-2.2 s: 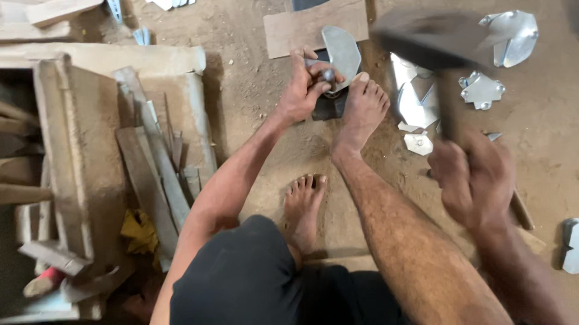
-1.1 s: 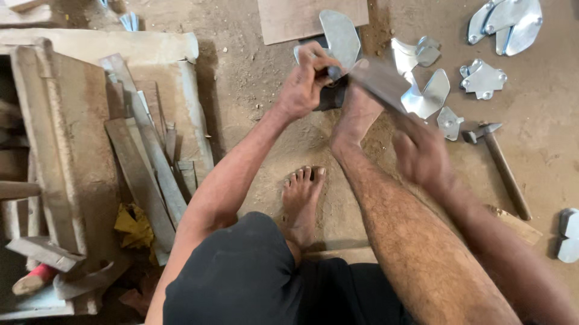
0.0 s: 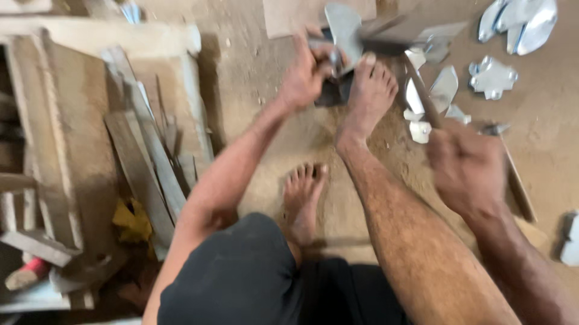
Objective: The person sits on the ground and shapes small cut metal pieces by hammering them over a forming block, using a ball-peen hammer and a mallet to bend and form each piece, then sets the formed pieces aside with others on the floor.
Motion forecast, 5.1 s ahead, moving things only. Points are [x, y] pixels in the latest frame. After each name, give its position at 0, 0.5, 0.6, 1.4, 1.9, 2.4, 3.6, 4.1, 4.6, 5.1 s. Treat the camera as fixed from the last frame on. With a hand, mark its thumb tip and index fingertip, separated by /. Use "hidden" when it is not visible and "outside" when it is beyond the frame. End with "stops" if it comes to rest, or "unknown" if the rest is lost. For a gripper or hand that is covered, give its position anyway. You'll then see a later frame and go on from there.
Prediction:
heavy hammer with light wooden handle: [412, 65] [469, 113] [386, 68] [402, 67] [371, 81] [363, 96] hidden hidden hidden [391, 168]
short steel punch: [333, 60] [337, 68] [335, 64] [327, 57] [322, 49] [316, 40] hidden hidden hidden hidden
left hand: [330, 55]/[331, 33] [332, 59]/[329, 35] [328, 60]/[326, 31] [328, 54]/[327, 37] [332, 54]/[328, 29] [322, 39]/[296, 9] [325, 110]/[320, 105] [308, 110]/[309, 115] [313, 140]/[311, 141] [316, 114]/[318, 119]
right hand: [420, 133]/[418, 138] [429, 136]/[425, 134] [425, 134]/[424, 134] [413, 126]/[413, 133] [400, 135]/[405, 131] [380, 129]/[392, 134] [382, 35]/[382, 34] [362, 78]/[368, 73] [333, 101]/[338, 96] [402, 82]/[407, 74]

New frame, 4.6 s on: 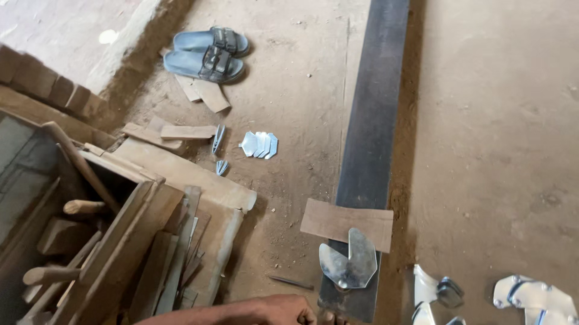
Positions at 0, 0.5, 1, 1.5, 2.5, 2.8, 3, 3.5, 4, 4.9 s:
stack of V-shaped metal plates: [349, 263] [349, 263] [348, 270] [349, 288] [345, 295] [353, 295] [351, 292] [355, 292] [354, 277] [352, 286]
left hand: outside [317, 311]/[318, 314] [332, 301]/[331, 287] [321, 277]/[323, 267] [320, 278]/[321, 271] [319, 283]/[324, 277] [323, 280]/[325, 274] [321, 281]/[327, 275] [332, 267]/[332, 255] [329, 267]/[327, 267]
right hand: [344, 290]/[351, 286] [404, 319]/[412, 310] [371, 278]/[373, 275] [363, 309]/[370, 301] [371, 309]/[373, 305] [371, 300]/[375, 302] [370, 302]/[373, 306] [370, 300]/[371, 302] [375, 298]/[381, 307] [380, 302]/[381, 305]

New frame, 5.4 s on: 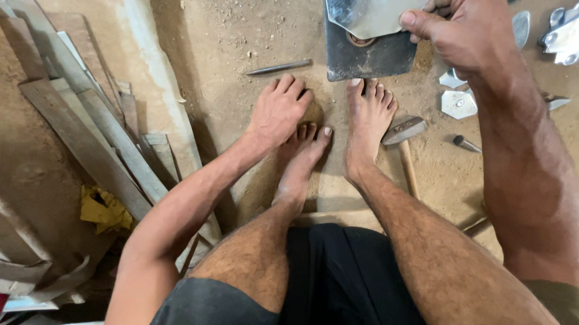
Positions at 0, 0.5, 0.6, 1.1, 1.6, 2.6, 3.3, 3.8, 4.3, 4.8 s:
heavy hammer with light wooden handle: [405, 149] [405, 149] [405, 149] [405, 149] [438, 125] [542, 121] [431, 55] [530, 16] [405, 45] outside
short steel punch: [326, 57] [354, 10] [368, 7] [366, 8] [367, 8] [350, 7] [354, 14] outside stops
stack of V-shaped metal plates: [371, 14] [391, 3] outside outside outside outside outside outside outside outside
left hand: [301, 109]/[307, 94] [343, 37]/[366, 5] [357, 25]/outside [353, 9]/outside [349, 5]/outside outside outside outside outside outside
right hand: [409, 24]/[413, 25] [399, 19]/[411, 31] [399, 20]/[413, 32] [410, 92]/[438, 79] [403, 14]/[410, 6] [469, 98]/[471, 90] [449, 103]/[441, 85] [483, 99]/[462, 105] [435, 102]/[441, 107] [479, 116]/[466, 122]

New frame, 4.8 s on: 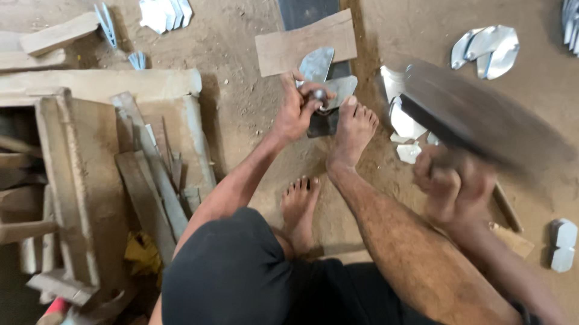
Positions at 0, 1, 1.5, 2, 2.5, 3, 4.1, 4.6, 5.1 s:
heavy hammer with light wooden handle: [466, 131] [482, 159] [366, 111] [390, 125] [351, 121] [356, 122] [377, 181] stops
short steel punch: [319, 96] [321, 96] [317, 93] [312, 91] [308, 87] [308, 84] hidden hidden [285, 148]
stack of V-shaped metal plates: [327, 79] [327, 78] [323, 73] [325, 79] [327, 78] [327, 78] [320, 88] [336, 82] [339, 94]
left hand: [318, 95]/[308, 78] [318, 95]/[310, 76] [316, 92]/[320, 78] [316, 94]/[301, 79] [311, 92]/[290, 76] [313, 86]/[287, 63] [311, 129]/[302, 116] [315, 96]/[313, 86] [308, 93]/[314, 79]
right hand: [412, 153]/[409, 160] [398, 151]/[398, 160] [406, 148]/[406, 155] [394, 152]/[392, 150] [372, 153]/[378, 154] [365, 143]/[371, 147] [333, 116]/[332, 111] [344, 106]/[348, 95] [348, 98]/[351, 94]

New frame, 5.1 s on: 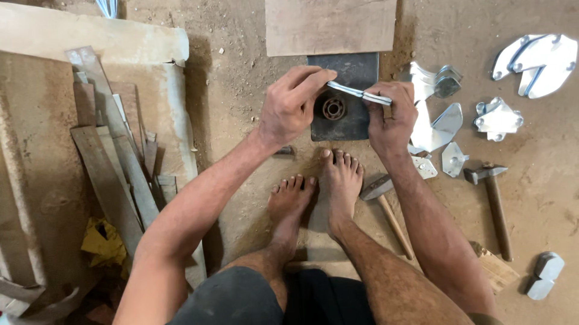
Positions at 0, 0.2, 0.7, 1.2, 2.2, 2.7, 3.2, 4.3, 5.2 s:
short steel punch: [284, 150] [284, 150] [284, 150] [284, 150] [289, 108] [305, 77] [311, 89] hidden hidden
stack of V-shaped metal plates: [358, 93] [363, 91] [367, 68] [359, 74] [360, 82] [359, 85] [372, 75] [354, 87] [344, 101]
left hand: [321, 86]/[332, 72] [317, 85]/[329, 74] [328, 80]/[326, 64] [303, 102]/[298, 85] [304, 124]/[302, 112] [330, 98]/[316, 79] [324, 79]/[319, 83] [325, 82]/[314, 90] unknown
right hand: [368, 97]/[373, 94] [374, 95]/[381, 89] [378, 93]/[383, 86] [379, 98]/[376, 94] [380, 98]/[378, 94] [379, 100]/[378, 95] [385, 88]/[395, 81] [380, 94]/[379, 91] [383, 95]/[382, 96]

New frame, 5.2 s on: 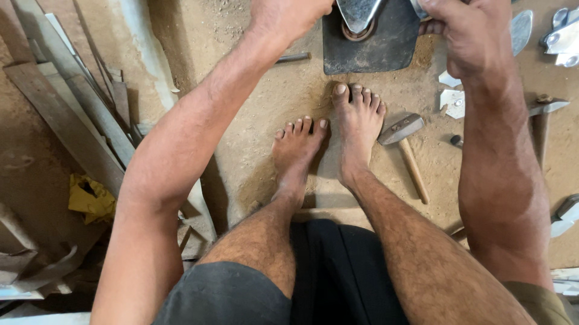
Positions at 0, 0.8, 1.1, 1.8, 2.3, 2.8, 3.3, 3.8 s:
heavy hammer with light wooden handle: [406, 148] [406, 148] [406, 148] [406, 148] [414, 133] [433, 9] outside outside
short steel punch: hidden hidden hidden [365, 1] outside outside outside outside
stack of V-shaped metal plates: [369, 9] [370, 5] [375, 3] outside outside outside outside outside
right hand: outside outside outside [466, 19]/outside [409, 114]/[419, 101] [459, 93]/[468, 102] [548, 120]/[508, 124] [449, 111]/[449, 110]

